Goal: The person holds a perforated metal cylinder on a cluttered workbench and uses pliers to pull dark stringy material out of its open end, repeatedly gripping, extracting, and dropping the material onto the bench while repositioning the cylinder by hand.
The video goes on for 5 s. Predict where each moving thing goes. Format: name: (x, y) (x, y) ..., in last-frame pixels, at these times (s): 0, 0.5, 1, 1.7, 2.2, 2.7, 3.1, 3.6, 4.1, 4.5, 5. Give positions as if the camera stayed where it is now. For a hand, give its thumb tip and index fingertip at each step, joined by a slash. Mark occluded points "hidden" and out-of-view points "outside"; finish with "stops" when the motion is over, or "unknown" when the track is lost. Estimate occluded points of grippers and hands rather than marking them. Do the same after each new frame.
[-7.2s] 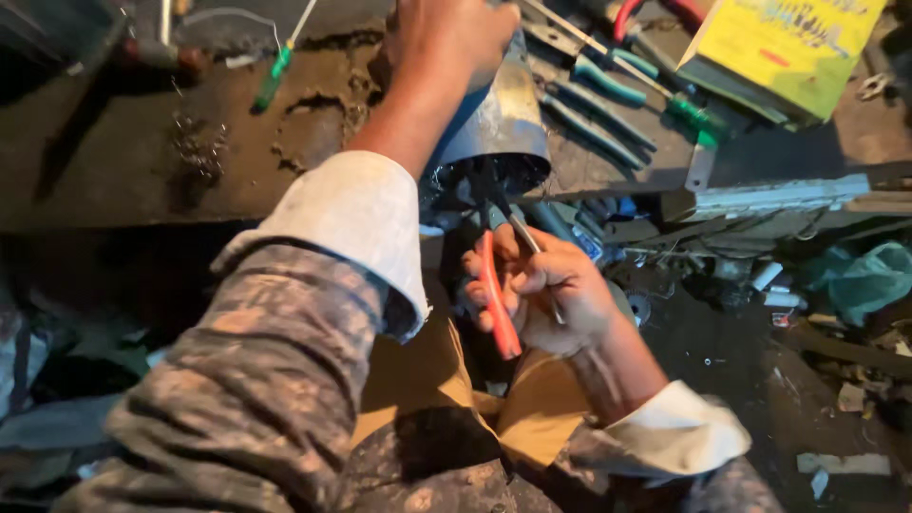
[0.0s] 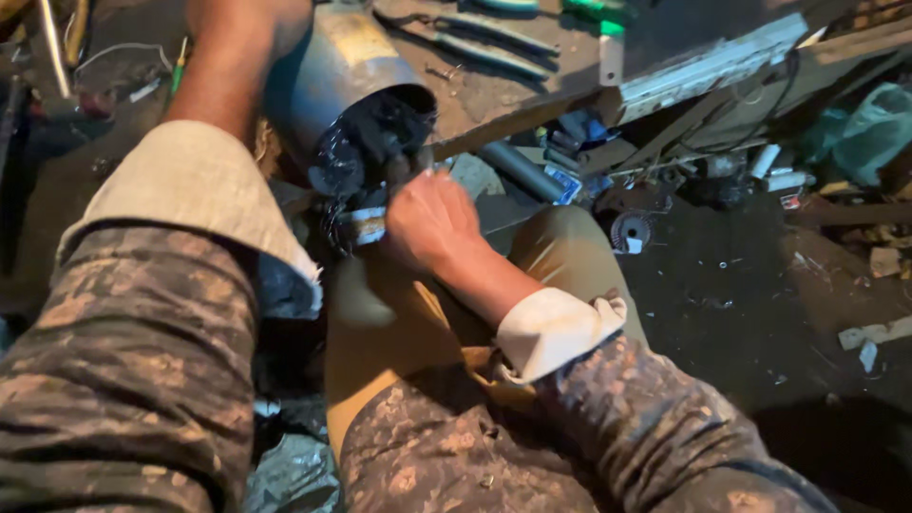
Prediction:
perforated blue-grey metal cylinder: hidden hidden hidden (329, 72) (323, 1) (327, 12) (354, 57) (352, 55) (354, 57) (350, 53) (356, 62)
pliers with one red and one bare handle: (405, 174) (425, 201) (435, 190) (494, 240) (480, 251) (467, 248) (444, 250) (394, 200) (376, 204) (372, 198) (408, 199)
right hand: (397, 208)/(406, 197) (449, 251)/(436, 233) (463, 237)/(433, 205) (529, 293)/(482, 253) (507, 288)/(473, 256) (494, 296)/(456, 264) (491, 291)/(439, 261) (429, 210)/(373, 181) (414, 223)/(354, 186) (418, 214)/(357, 175) (437, 238)/(416, 215)

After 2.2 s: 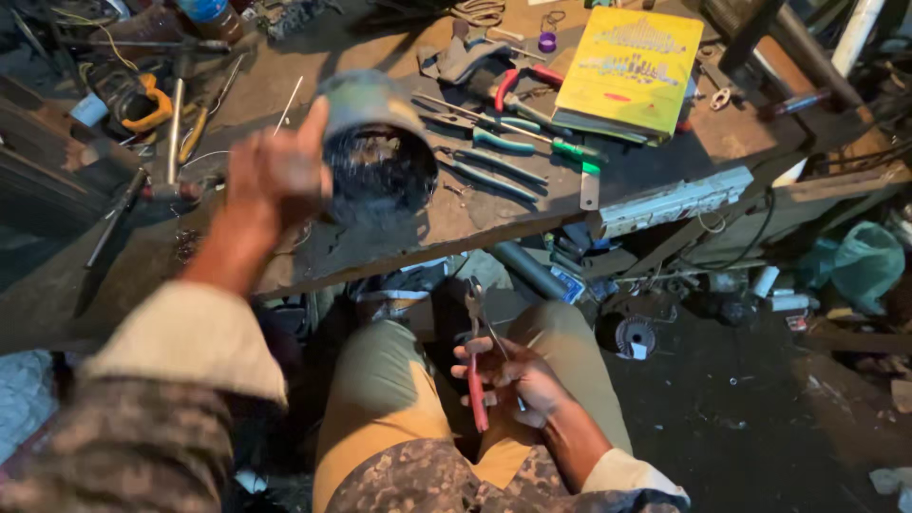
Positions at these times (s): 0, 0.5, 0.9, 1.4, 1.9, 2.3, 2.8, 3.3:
perforated blue-grey metal cylinder: (373, 143) (375, 151) (390, 181) stops
pliers with one red and one bare handle: (479, 342) (468, 338) (443, 337) (406, 290) (390, 292) (388, 287) (419, 290) (463, 335)
left hand: (316, 163)/(320, 102) (384, 151)/(378, 139) (441, 181)/(430, 134) (406, 137)/(378, 96) (401, 146)/(378, 102) (397, 152)/(376, 103) (397, 151)/(381, 104) (400, 156)/(381, 115)
right hand: (500, 379)/(473, 346) (489, 386)/(457, 352) (480, 378)/(438, 347) (434, 302)/(391, 274) (419, 311)/(375, 276) (423, 304)/(379, 268) (440, 326)/(424, 304) (487, 382)/(460, 359)

